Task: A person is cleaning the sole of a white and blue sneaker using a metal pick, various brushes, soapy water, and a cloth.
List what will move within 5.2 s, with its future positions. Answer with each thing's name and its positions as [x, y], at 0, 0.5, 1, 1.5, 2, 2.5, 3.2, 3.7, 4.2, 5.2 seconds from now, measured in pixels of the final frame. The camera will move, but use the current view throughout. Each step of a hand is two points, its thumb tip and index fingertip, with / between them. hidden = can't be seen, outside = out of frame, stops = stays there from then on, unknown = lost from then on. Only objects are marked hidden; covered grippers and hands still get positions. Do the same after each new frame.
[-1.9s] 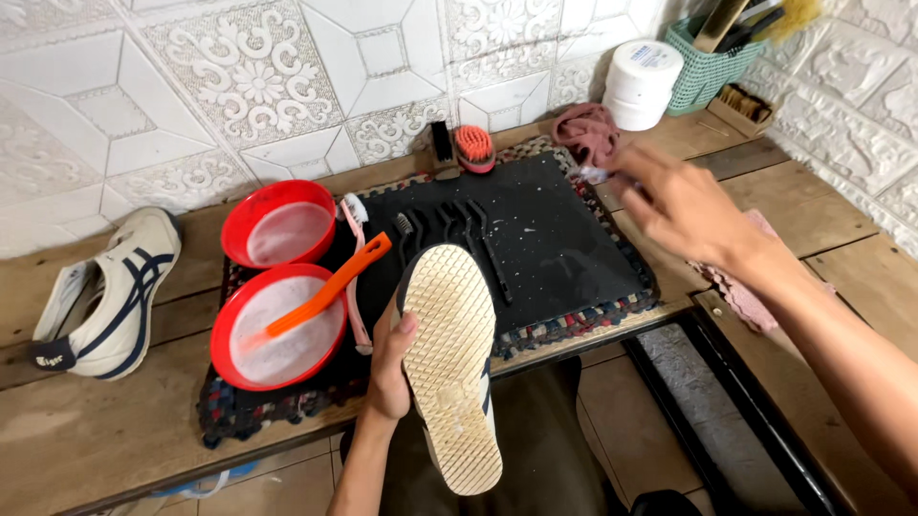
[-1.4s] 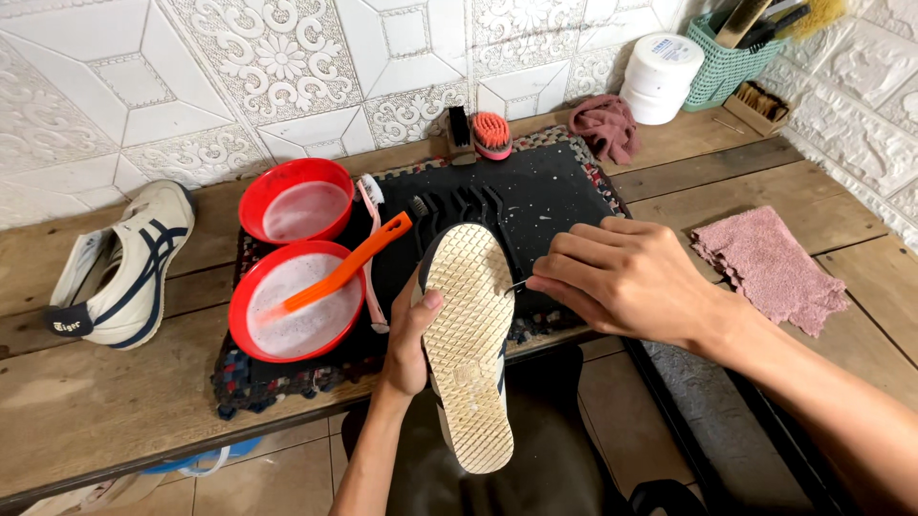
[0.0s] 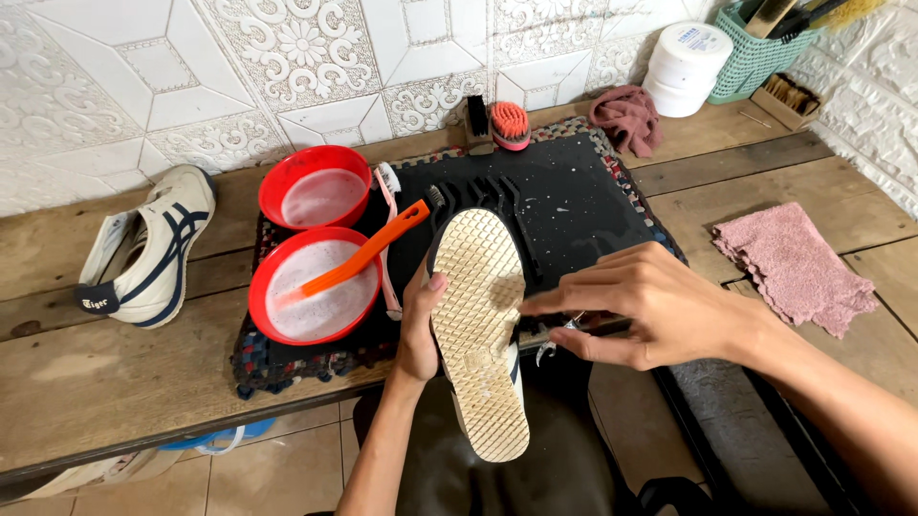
metal pick tool: [562, 330] [532, 360] [557, 377] [553, 347] [511, 427] [480, 465] [537, 397] [561, 384] [550, 444] [538, 439]
left hand: [436, 280]/[465, 252] [434, 271]/[450, 231] [431, 267]/[460, 229] [434, 268]/[462, 239] [433, 263]/[464, 237] [437, 261]/[465, 236] [432, 258]/[464, 237] [432, 260]/[454, 230] [437, 262]/[454, 231] [435, 265]/[463, 242]
right hand: [556, 347]/[535, 333] [535, 377]/[545, 367] [557, 385]/[563, 382] [560, 371]/[565, 373] [514, 436]/[527, 437] [490, 466]/[506, 469] [547, 407]/[547, 407] [566, 398]/[560, 368] [560, 467]/[557, 462] [544, 460]/[546, 453]

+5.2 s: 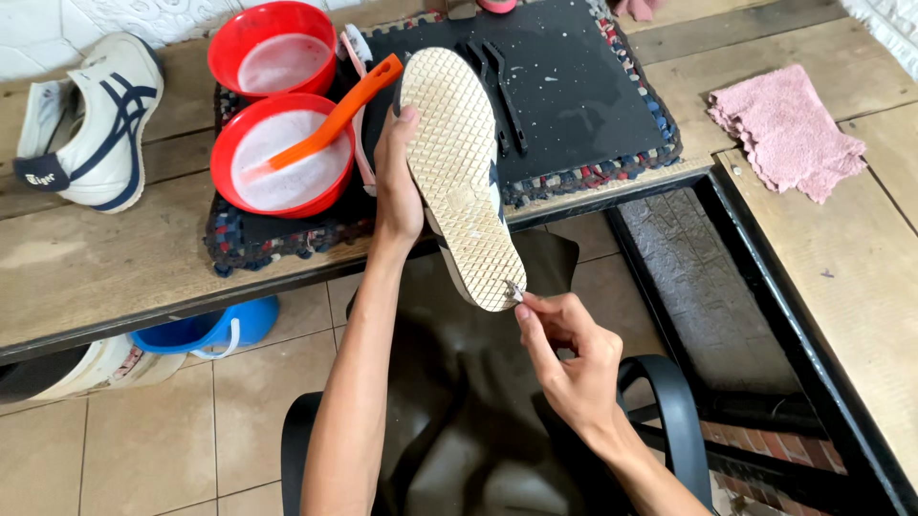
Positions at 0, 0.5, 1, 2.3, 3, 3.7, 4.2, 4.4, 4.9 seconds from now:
white and blue sneaker: [456, 178] [454, 181] [456, 181] [454, 169] [463, 156] [470, 153] [467, 161] stops
metal pick tool: [518, 295] [474, 326] [550, 325] [546, 290] [526, 273] [510, 303] [521, 247] [522, 253] [525, 265]
left hand: [408, 113]/[439, 93] [400, 111]/[434, 91] [406, 112]/[440, 92] [427, 115]/[400, 83] [466, 166]/[428, 70] [456, 170]/[431, 83] [462, 176]/[430, 80] [464, 176]/[430, 85] [458, 174]/[423, 94]
right hand: [523, 313]/[525, 308] [478, 345]/[475, 344] [541, 315]/[540, 312] [486, 296]/[526, 260] [534, 280]/[520, 275] [497, 320]/[496, 323] [534, 256]/[526, 257] [519, 274]/[521, 294] [527, 283]/[530, 282]

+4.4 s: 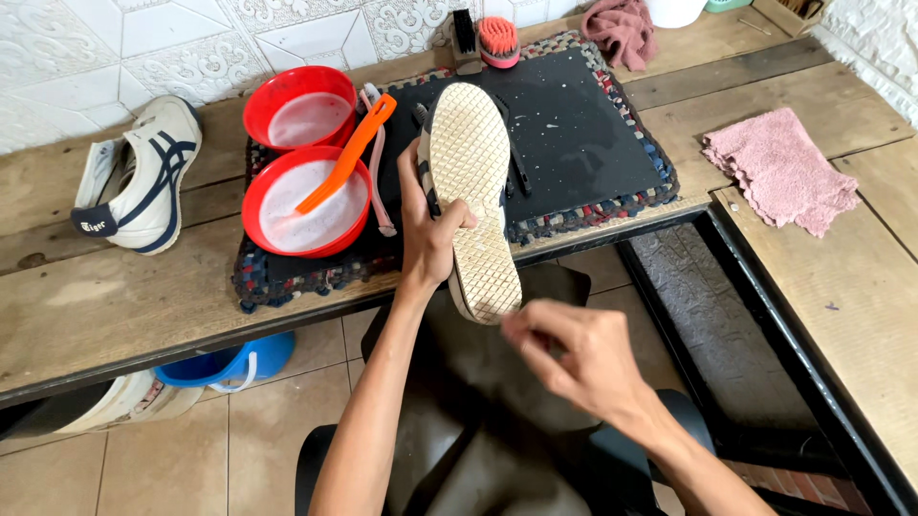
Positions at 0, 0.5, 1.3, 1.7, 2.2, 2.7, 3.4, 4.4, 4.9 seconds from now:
metal pick tool: [526, 288] [529, 300] [516, 370] [511, 350] [544, 332] [520, 367] [521, 343] [544, 275] outside
left hand: [470, 218]/[438, 138] [464, 216]/[432, 147] [463, 217]/[435, 147] [465, 219]/[432, 147] [464, 216]/[434, 147] [463, 216]/[431, 148] [462, 217]/[430, 149] [463, 208]/[440, 141] [437, 181]/[449, 145]
right hand: [523, 308]/[525, 328] [531, 317]/[534, 315] [505, 344]/[503, 283] [493, 378]/[474, 326] [530, 330]/[536, 342] [504, 353]/[517, 365] [507, 332]/[516, 347] [535, 289]/[530, 295] [745, 1]/outside

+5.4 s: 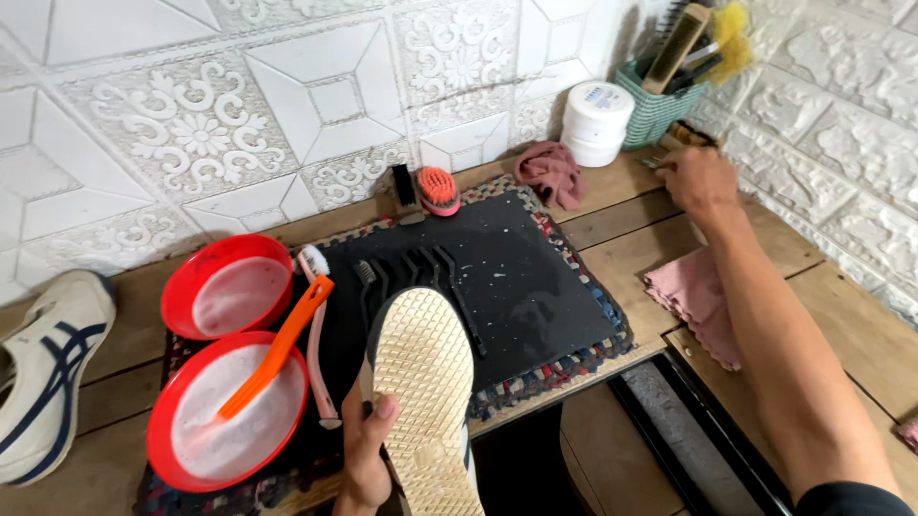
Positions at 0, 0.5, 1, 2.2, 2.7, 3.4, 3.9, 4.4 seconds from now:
white and blue sneaker: [423, 416] [375, 452] [368, 477] [400, 483] [417, 480] [421, 470] [425, 481] [431, 482]
orange long-handled brush: [277, 354] [277, 354] [239, 372] [441, 351] [443, 295] [424, 293] [412, 368] [409, 419]
left hand: [376, 375]/[383, 378] [340, 428]/[364, 353] [332, 455]/[368, 394] [333, 411]/[387, 358] [368, 416]/[396, 347] [363, 408]/[397, 346] [364, 412]/[403, 362] [367, 403]/[395, 344]
right hand: [662, 169]/[661, 164] [360, 239]/[360, 212] [236, 364]/[226, 357] [377, 285]/[443, 309] [426, 239]/[465, 273] [357, 291]/[428, 309] [337, 363]/[408, 365] [338, 376]/[407, 387]

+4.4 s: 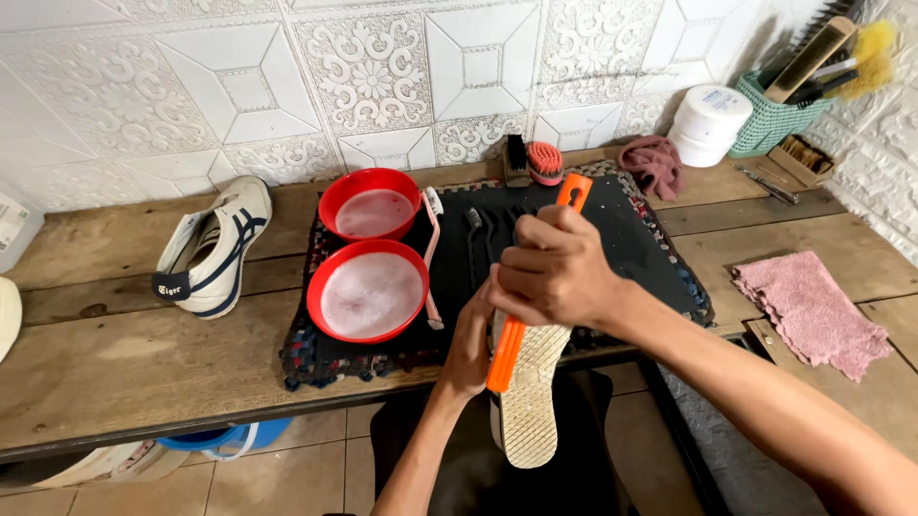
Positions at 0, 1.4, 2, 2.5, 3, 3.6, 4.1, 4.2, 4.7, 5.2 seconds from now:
white and blue sneaker: [531, 365] [529, 356] [530, 359] [531, 357] [530, 341] [531, 347] [533, 343] [535, 349] stops
orange long-handled brush: [519, 315] [545, 269] [546, 296] [548, 293] [578, 239] [565, 279] [587, 229] [550, 302] [552, 298] [558, 273]
left hand: [491, 293]/[518, 255] [491, 286]/[513, 250] [511, 287]/[525, 247] [508, 285]/[511, 240] [505, 285]/[506, 242] [505, 281]/[507, 238] [498, 289]/[518, 256] [502, 280]/[502, 240] [503, 284]/[505, 244] [512, 283]/[516, 244]
right hand: [494, 248]/[537, 274] [537, 213]/[568, 249] [535, 229]/[564, 267] [553, 213]/[582, 249] [573, 195]/[599, 237] [573, 206]/[596, 242] [589, 190]/[601, 225] [559, 221]/[586, 259] [540, 226]/[575, 255] [542, 214]/[578, 250]

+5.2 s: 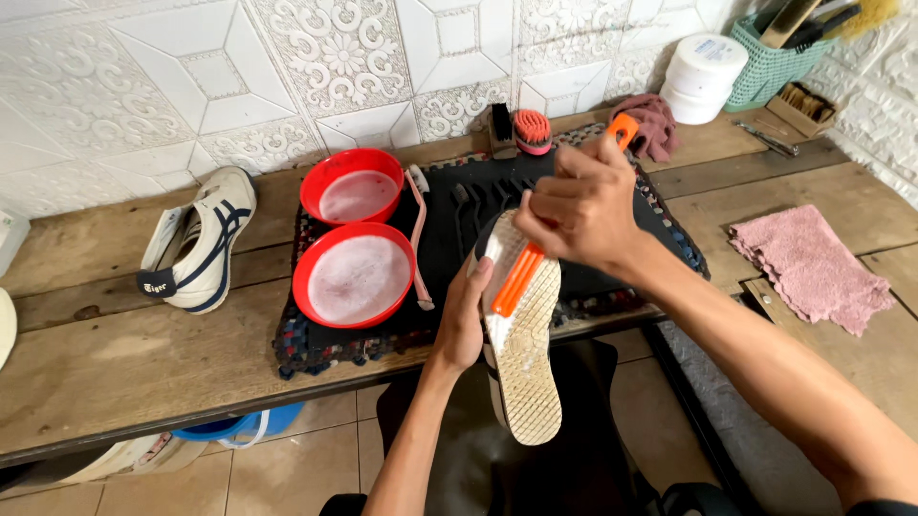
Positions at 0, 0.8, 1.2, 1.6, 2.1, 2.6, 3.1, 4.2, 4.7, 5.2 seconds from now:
orange long-handled brush: [541, 244] [521, 279] [526, 262] [548, 218] [556, 203] [574, 183] [552, 248] [453, 210] [437, 223] [437, 223]
left hand: [495, 257]/[501, 217] [484, 264]/[500, 237] [481, 266]/[516, 252] [472, 266]/[490, 237] [486, 256]/[506, 221] [479, 264]/[512, 233] [509, 251]/[492, 222] [497, 305]/[508, 294] [501, 297]/[517, 286] [499, 284]/[512, 285]
right hand: [523, 182]/[563, 218] [498, 214]/[543, 238] [502, 236]/[545, 255] [549, 152]/[576, 192] [561, 145]/[583, 188] [580, 126]/[587, 158] [554, 169]/[581, 209] [444, 211]/[463, 214] [497, 144]/[500, 165] [495, 222]/[520, 223]

